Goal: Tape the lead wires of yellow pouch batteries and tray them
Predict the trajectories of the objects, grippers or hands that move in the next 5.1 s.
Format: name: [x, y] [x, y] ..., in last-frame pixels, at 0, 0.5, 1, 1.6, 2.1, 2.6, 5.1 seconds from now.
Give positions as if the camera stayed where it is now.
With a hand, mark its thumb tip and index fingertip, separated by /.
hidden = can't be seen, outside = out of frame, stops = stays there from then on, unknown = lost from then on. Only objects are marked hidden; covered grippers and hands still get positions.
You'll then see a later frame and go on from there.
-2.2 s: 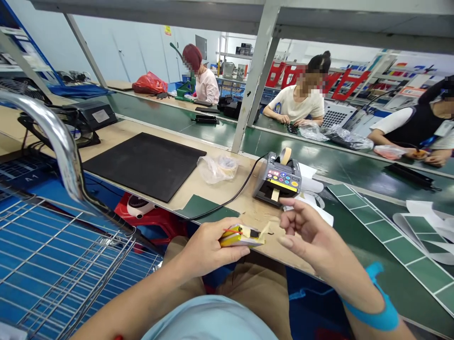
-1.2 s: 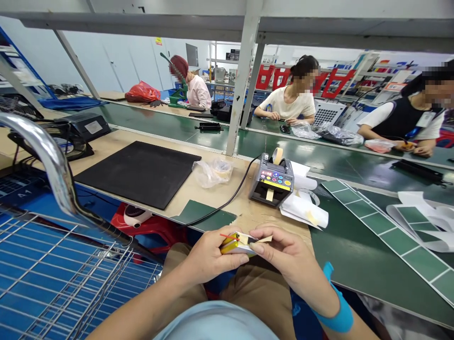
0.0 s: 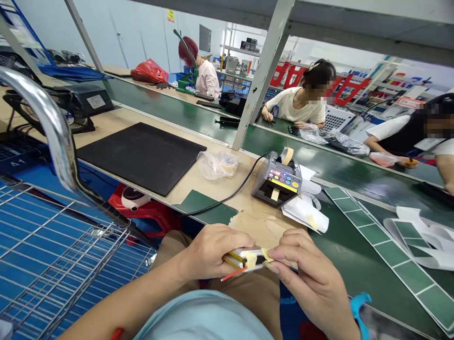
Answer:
yellow pouch battery: [245, 259] [247, 260] [247, 248] [244, 242] [244, 240] [249, 241] [393, 255]
beige tape strip: [267, 255] [269, 259] [266, 250] [262, 241] [261, 239] [264, 241] hidden
left hand: [252, 272]/[255, 250] [256, 275]/[258, 253] [254, 264]/[249, 253] [249, 254]/[249, 239] [251, 254]/[249, 238] [253, 255]/[249, 245] unknown
right hand: [273, 261]/[269, 261] [268, 260]/[266, 261] [279, 257]/[265, 246] [281, 237]/[269, 231] [266, 242]/[262, 237] [264, 228]/[258, 234] [391, 267]/[398, 267]

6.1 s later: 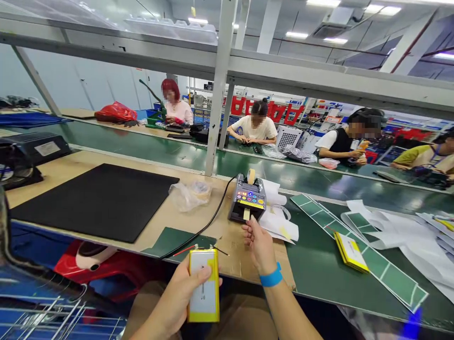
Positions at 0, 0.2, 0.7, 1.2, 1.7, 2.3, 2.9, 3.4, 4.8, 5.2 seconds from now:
yellow pouch battery: [204, 285] [198, 284] [214, 292] [211, 293] [211, 307] [212, 322] [217, 322] [221, 312] [219, 280] [220, 277]
beige tape strip: [247, 214] [241, 219] [215, 237] [236, 241] [229, 252] [239, 269] [230, 279] [228, 278] [224, 264] [227, 263]
left hand: [215, 265]/[212, 257] [212, 274]/[206, 259] [229, 298]/[226, 276] [225, 296]/[223, 273] [229, 311]/[222, 288] [234, 321]/[228, 296] [236, 332]/[229, 303] [233, 324]/[228, 301] [237, 289]/[231, 270] [230, 281]/[230, 273]

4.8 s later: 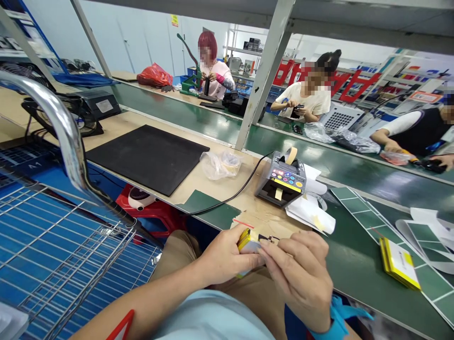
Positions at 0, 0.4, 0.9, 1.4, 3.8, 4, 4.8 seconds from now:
yellow pouch battery: [248, 247] [249, 245] [255, 247] [259, 249] hidden hidden hidden
beige tape strip: [254, 235] [258, 235] [264, 239] [263, 241] hidden hidden hidden
left hand: [264, 261]/[259, 242] [257, 251]/[257, 244] [263, 254]/[257, 249] [264, 260]/[260, 247] unknown
right hand: [271, 247]/[266, 243] [268, 245]/[263, 238] [266, 245]/[266, 247] [282, 250]/[279, 247] [260, 241]/[261, 232] [267, 245]/[258, 238] unknown

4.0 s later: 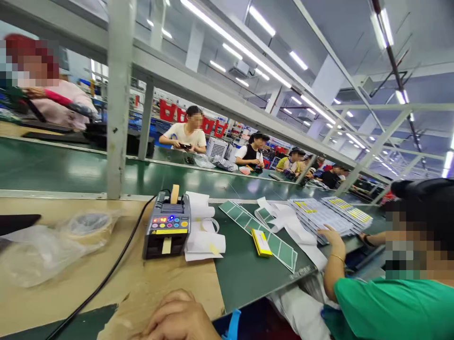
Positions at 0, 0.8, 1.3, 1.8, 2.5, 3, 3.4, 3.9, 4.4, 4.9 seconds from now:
beige tape strip: [167, 246] [167, 246] [167, 246] [167, 246] [164, 261] [141, 288] [156, 273] outside outside outside

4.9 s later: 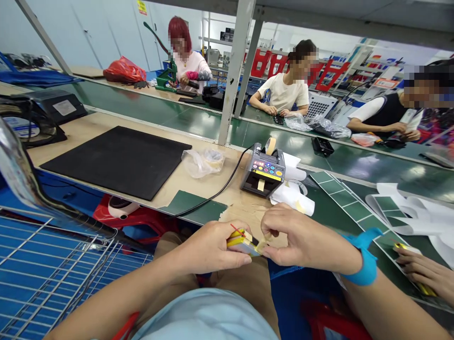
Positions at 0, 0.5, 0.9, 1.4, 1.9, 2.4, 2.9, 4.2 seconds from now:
yellow pouch battery: [243, 244] [247, 231] [248, 236] [251, 233] [248, 228] [249, 236] [254, 249] [250, 233]
beige tape strip: hidden [243, 224] [245, 230] [247, 224] [246, 222] [249, 233] [251, 248] [243, 232]
beige tape strip: [261, 246] [266, 224] [267, 236] [264, 231] [261, 228] [266, 229] [270, 250] [263, 232]
left hand: [246, 258]/[247, 246] [254, 243]/[251, 228] [254, 249]/[253, 233] [258, 246]/[254, 231] [254, 239]/[252, 226] [255, 241]/[259, 227] [258, 260]/[264, 241] [256, 245]/[257, 231]
right hand: [265, 248]/[273, 242] [270, 236]/[263, 229] [269, 244]/[268, 240] [268, 231]/[266, 223] [279, 237]/[281, 228] [274, 236]/[269, 229] [273, 247]/[268, 250] [282, 221]/[266, 229]

